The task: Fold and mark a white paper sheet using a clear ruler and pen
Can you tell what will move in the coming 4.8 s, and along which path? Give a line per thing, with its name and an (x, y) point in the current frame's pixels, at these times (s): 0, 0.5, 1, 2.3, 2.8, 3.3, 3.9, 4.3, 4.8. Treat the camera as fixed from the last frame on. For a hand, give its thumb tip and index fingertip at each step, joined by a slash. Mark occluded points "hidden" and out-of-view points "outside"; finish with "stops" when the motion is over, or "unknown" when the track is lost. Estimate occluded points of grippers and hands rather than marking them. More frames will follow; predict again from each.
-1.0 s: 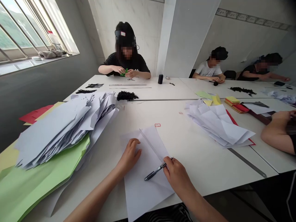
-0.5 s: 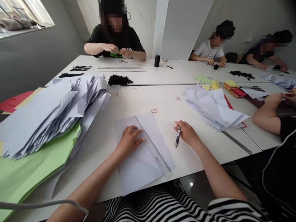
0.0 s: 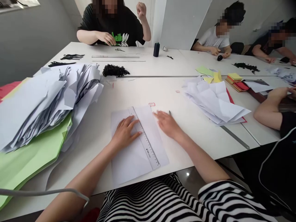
clear plastic ruler: (144, 137) (137, 140) (137, 138) (139, 136) (137, 139) (138, 139) (139, 135) (138, 135) (138, 140)
left hand: (140, 133)/(139, 121) (132, 133)/(132, 121) (133, 132)/(132, 120) (136, 132)/(135, 119) (135, 134)/(133, 120) (135, 133)/(134, 120) (137, 132)/(135, 119) (136, 132)/(134, 119) (135, 135)/(132, 121)
right hand: (160, 121)/(154, 113) (142, 124)/(139, 118) (142, 125)/(139, 118) (144, 124)/(142, 117) (144, 124)/(143, 114) (154, 113)/(153, 108) (153, 116)/(151, 111) (153, 116)/(150, 111) (144, 128)/(139, 118)

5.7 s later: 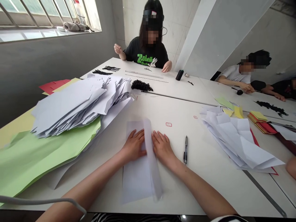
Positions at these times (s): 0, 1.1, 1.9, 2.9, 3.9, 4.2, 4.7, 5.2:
white paper sheet: (143, 162) (144, 159) (146, 154) (150, 156) (144, 156) (144, 156) (143, 159) (143, 160)
clear plastic ruler: (152, 162) (152, 160) hidden (152, 155) hidden hidden hidden hidden
left hand: (148, 151)/(151, 136) (150, 149)/(150, 134) (142, 146)/(152, 136) (152, 151)/(150, 134) (146, 148)/(152, 138) stops
right hand: (156, 145)/(151, 135) (156, 130)/(151, 125) (176, 194)/(164, 184) (171, 186)/(171, 167) (157, 213)/(161, 184) outside/(163, 199) (161, 172)/(156, 161) (159, 148)/(153, 142)

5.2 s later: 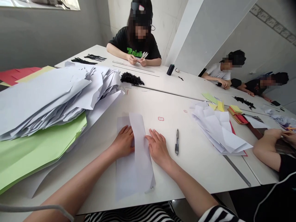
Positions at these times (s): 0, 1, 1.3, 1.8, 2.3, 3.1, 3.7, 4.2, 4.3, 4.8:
white paper sheet: (136, 157) (135, 157) (136, 157) (141, 150) (147, 147) stops
clear plastic ruler: hidden hidden (143, 155) (141, 151) (137, 148) stops
left hand: (138, 145)/(142, 134) (136, 145)/(141, 134) (140, 146)/(144, 132) (139, 146)/(140, 131) (136, 144)/(136, 129) stops
right hand: (152, 143)/(146, 137) (143, 118)/(140, 114) (147, 133)/(147, 121) (156, 133)/(155, 125) (162, 132)/(161, 125) stops

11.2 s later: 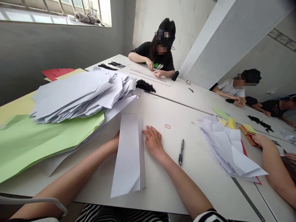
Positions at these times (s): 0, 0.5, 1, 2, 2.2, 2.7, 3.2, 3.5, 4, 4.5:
white paper sheet: (129, 155) (129, 156) (133, 152) (150, 151) (151, 151) (153, 149) (153, 148) (152, 151) stops
right hand: (149, 138)/(143, 131) (149, 128)/(143, 123) (147, 121)/(144, 114) (170, 135)/(166, 130) (167, 139)/(164, 132) (167, 140)/(164, 134) (167, 140)/(164, 135) (166, 140)/(163, 134) (166, 131)/(161, 130) (164, 120)/(156, 121)

